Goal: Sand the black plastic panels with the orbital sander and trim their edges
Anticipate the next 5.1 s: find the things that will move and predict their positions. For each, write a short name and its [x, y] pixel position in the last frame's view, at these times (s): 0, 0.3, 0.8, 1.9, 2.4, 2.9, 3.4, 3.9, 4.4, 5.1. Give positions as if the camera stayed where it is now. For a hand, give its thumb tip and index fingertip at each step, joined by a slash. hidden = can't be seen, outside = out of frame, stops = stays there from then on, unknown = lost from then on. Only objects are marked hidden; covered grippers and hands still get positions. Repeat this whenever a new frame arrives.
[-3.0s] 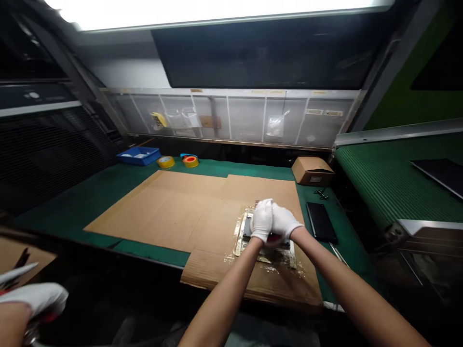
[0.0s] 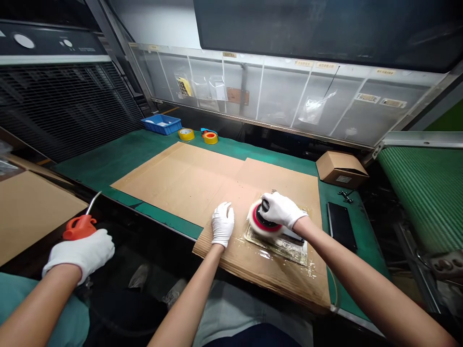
orbital sander with red pad: [266, 216] [267, 216] [269, 214] [285, 226] [295, 219] [290, 209] [285, 210] [269, 206] [274, 222] [277, 218]
right hand: [264, 207]/[266, 203] [265, 206]/[267, 203] [266, 205]/[267, 202] [285, 215]/[287, 210] [296, 212]/[299, 207] [287, 204]/[288, 199] [282, 203]/[282, 197] [268, 200]/[268, 193] [271, 215]/[273, 210] [276, 212]/[277, 209]

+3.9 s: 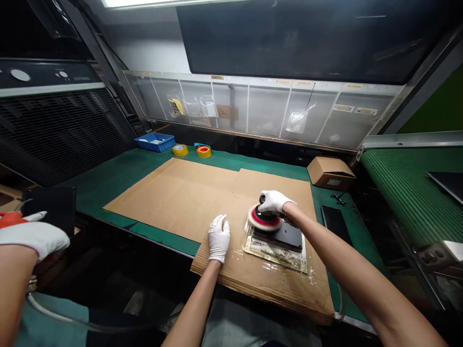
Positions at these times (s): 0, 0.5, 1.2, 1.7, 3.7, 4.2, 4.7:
orbital sander with red pad: [265, 215] [271, 231] [274, 226] [283, 243] [305, 210] stops
black plastic panel: [281, 234] [281, 234] [281, 234] [281, 234] [277, 225] [236, 226] hidden
left hand: [226, 222]/[227, 216] [226, 221]/[227, 216] [226, 221]/[227, 216] [226, 221]/[228, 216] [266, 216]/[282, 209] [223, 213]/[245, 208] unknown
right hand: [264, 209]/[263, 202] [268, 224]/[270, 218] [273, 221]/[274, 217] [285, 235]/[283, 227] [329, 192]/[327, 188] unknown

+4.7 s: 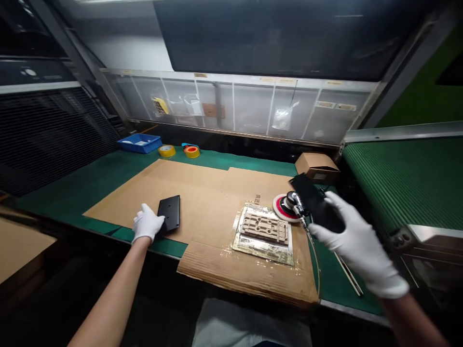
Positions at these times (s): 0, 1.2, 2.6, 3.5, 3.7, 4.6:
black plastic panel: [316, 204] [270, 319] [261, 329] [264, 243] [262, 226] [257, 227]
long metal trimming tool: [349, 276] hidden [277, 321] [333, 260] stops

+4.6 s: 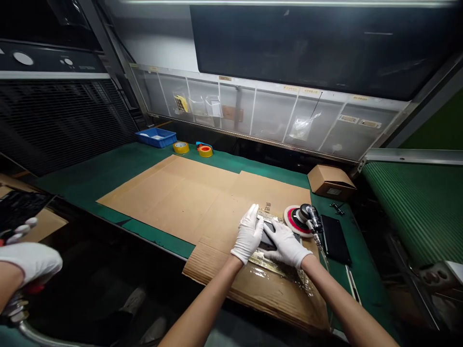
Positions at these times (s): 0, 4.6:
orbital sander with red pad: [301, 218] [284, 245]
black plastic panel: [267, 236] [306, 244]
left hand: [260, 219]/[258, 206] [287, 210]/[293, 210]
right hand: [264, 253]/[262, 224] [277, 231]/[277, 221]

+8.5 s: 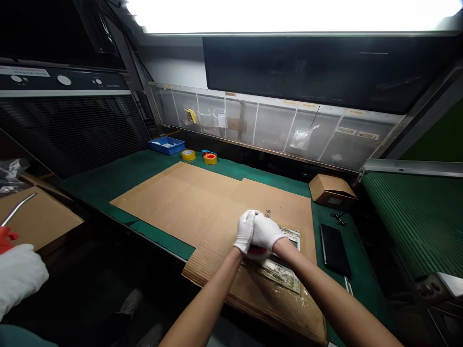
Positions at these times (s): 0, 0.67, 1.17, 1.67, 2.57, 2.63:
orbital sander with red pad: [258, 247] [265, 247] [274, 257] [276, 252] [287, 265] [289, 258]
left hand: [254, 212]/[259, 216] [259, 216]/[266, 217] [269, 229]/[277, 230] [277, 221]/[280, 223] [288, 239]/[296, 243] [292, 228]/[299, 234]

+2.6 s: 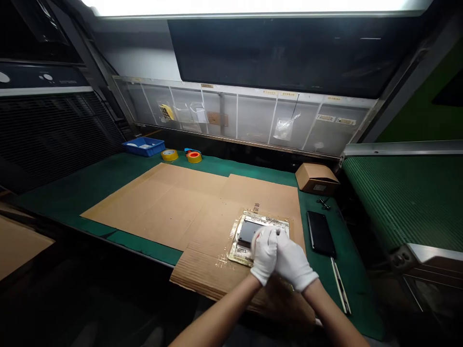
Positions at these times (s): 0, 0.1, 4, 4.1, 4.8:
orbital sander with red pad: [275, 256] [277, 249] [253, 231] [254, 243] [266, 238]
left hand: [274, 231]/[282, 233] [278, 220]/[285, 224] [255, 202]/[260, 206] [253, 210]/[259, 213] [267, 209]/[274, 209]

